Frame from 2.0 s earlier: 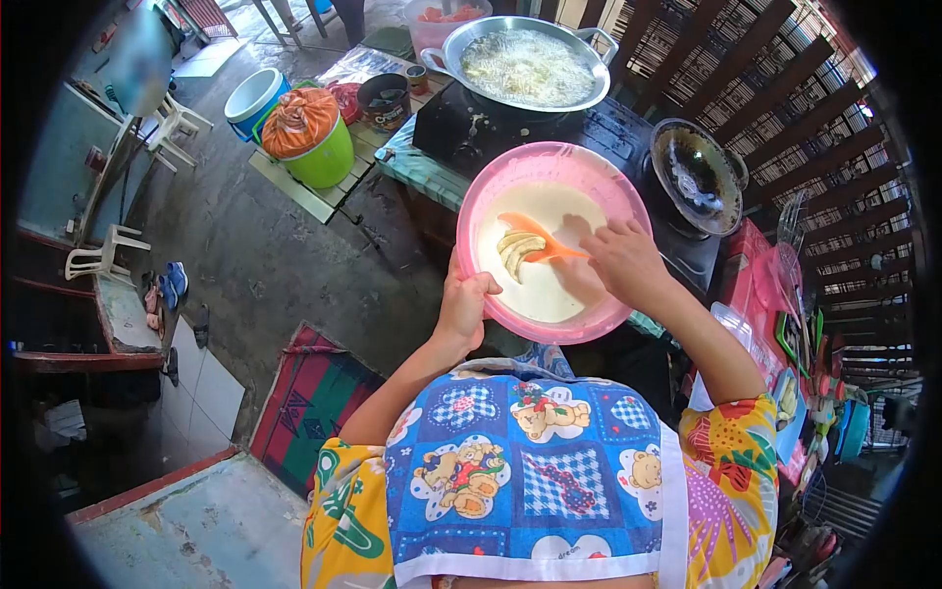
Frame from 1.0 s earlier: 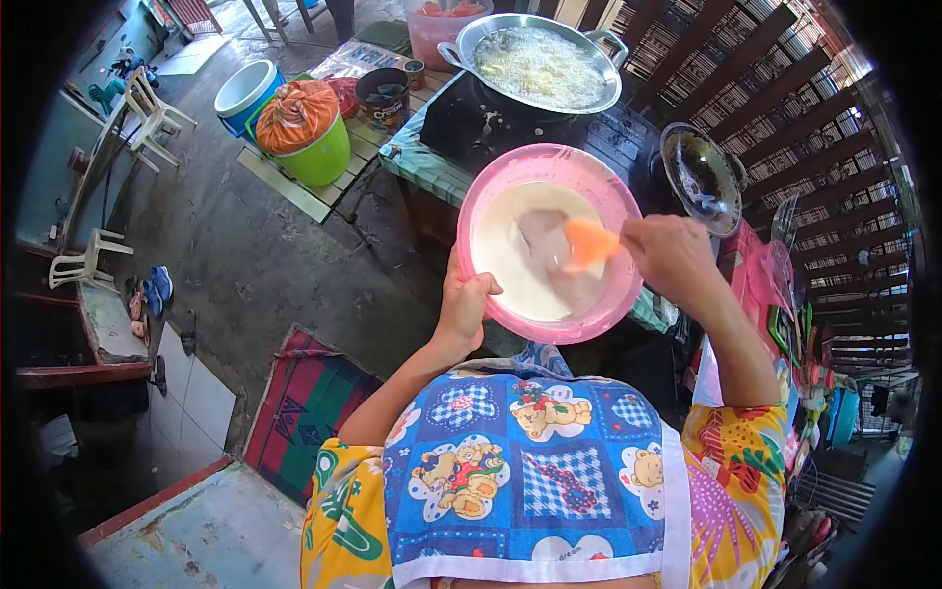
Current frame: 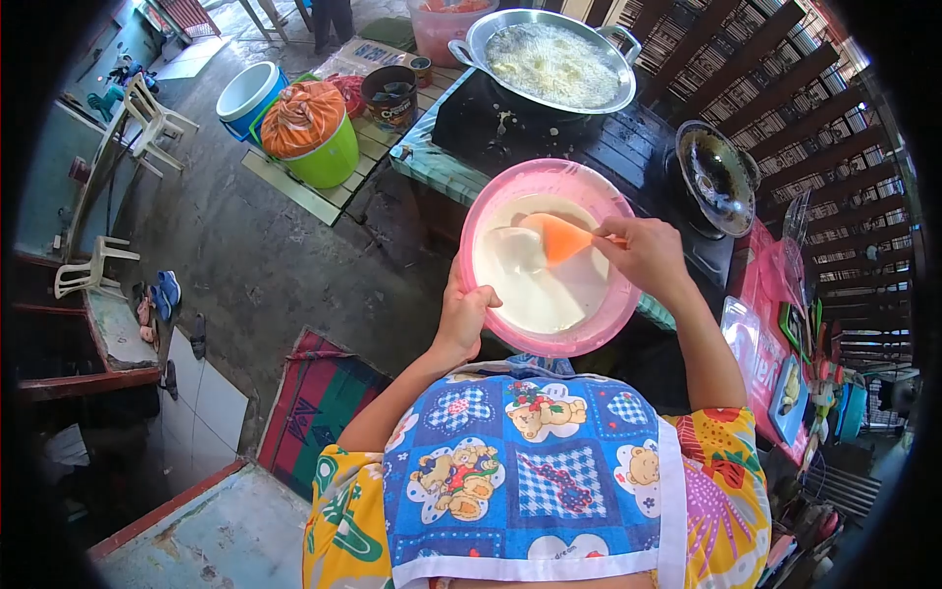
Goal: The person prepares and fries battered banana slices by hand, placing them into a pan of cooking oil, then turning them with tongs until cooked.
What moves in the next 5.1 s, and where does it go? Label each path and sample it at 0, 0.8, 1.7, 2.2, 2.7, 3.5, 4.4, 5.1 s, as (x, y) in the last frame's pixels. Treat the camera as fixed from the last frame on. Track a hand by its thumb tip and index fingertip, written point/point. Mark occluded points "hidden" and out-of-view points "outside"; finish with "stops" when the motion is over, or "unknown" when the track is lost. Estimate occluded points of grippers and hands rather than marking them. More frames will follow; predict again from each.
pink plastic batter bowl: (551, 258) (535, 248) (538, 140) (510, 156) (517, 151) (521, 169) (774, 356) (829, 367)
orange plastic ladle: (567, 239) (540, 249) (574, 64) (530, 54) (533, 48) (554, 99) (785, 332) (785, 332)
fan-sliced banana: (518, 247) (499, 263) (549, 15) (517, 36) (520, 39) hidden hidden hidden
clear rectangular plastic lid: (748, 346) (748, 346) (748, 346) (748, 346) (748, 346) (748, 346) (748, 346) (829, 371)
left hand: (492, 295)/(484, 242) (477, 287)/(471, 237) (487, 183)/(465, 145) (467, 209)/(442, 178) (473, 202)/(448, 171) (455, 216)/(445, 179) (746, 368)/(746, 338) (821, 376)/(819, 355)
right hand: (599, 244)/(601, 237) (567, 244)/(567, 236) (621, 27)/(624, 35) (564, 33)/(568, 32) (570, 18)/(576, 18) (652, 63)/(642, 60) (791, 429)/(795, 423) (804, 402)/(801, 405)

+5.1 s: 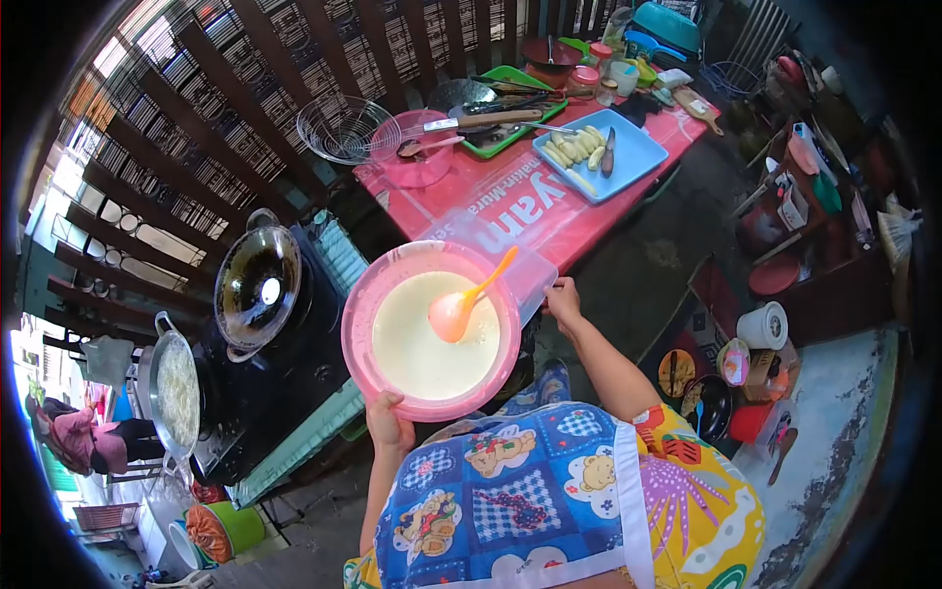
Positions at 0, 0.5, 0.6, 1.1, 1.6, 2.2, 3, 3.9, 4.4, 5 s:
pink plastic batter bowl: (431, 331) (485, 223) (499, 206) (516, 182) stops
clear rectangular plastic lid: (493, 265) (472, 278) stops
black cloth: (639, 107) (639, 107) (639, 107) (639, 107) (639, 107) (639, 107) (639, 107) (643, 117) (645, 118) (644, 127)
small round pale teal lid: (662, 97) (662, 97) (662, 97) (662, 97) (662, 97) (662, 97) (662, 97) (646, 96) (625, 63) (626, 68)
left hand: (397, 397)/(391, 369) (460, 259)/(449, 250) (472, 235)/(463, 232) (490, 204)/(485, 207) (498, 208)/(475, 217) (630, 280)/(617, 273) (670, 133)/(661, 136) (649, 102)/(639, 102) (659, 102)/(643, 98) (652, 105)/(646, 105)
right hand: (543, 286)/(552, 282) (579, 254)/(579, 249) (592, 233)/(590, 230) (619, 167)/(615, 163) (621, 179)/(618, 170) (683, 261)/(679, 246) (643, 114)/(638, 100) (654, 100)/(646, 89) (630, 67)/(620, 57) (592, 44)/(584, 35)

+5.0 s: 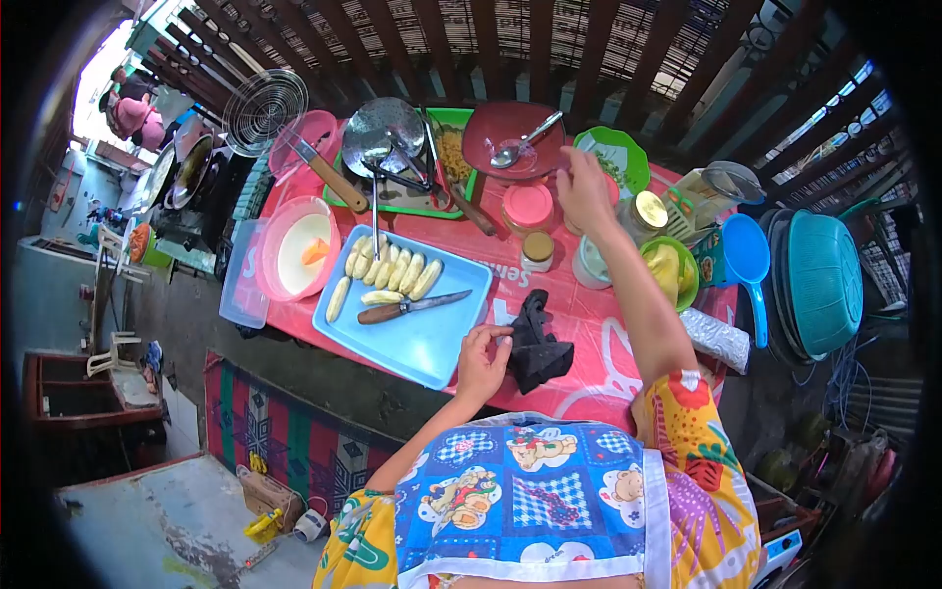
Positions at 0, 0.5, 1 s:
dark red bowl: (514, 140) (514, 150) (608, 359)
left hand: (507, 342)/(505, 331) (452, 339)/(457, 328) (512, 351)/(520, 338)
right hand: (561, 171)/(566, 146) (573, 160)/(584, 145) (656, 384)/(670, 367)

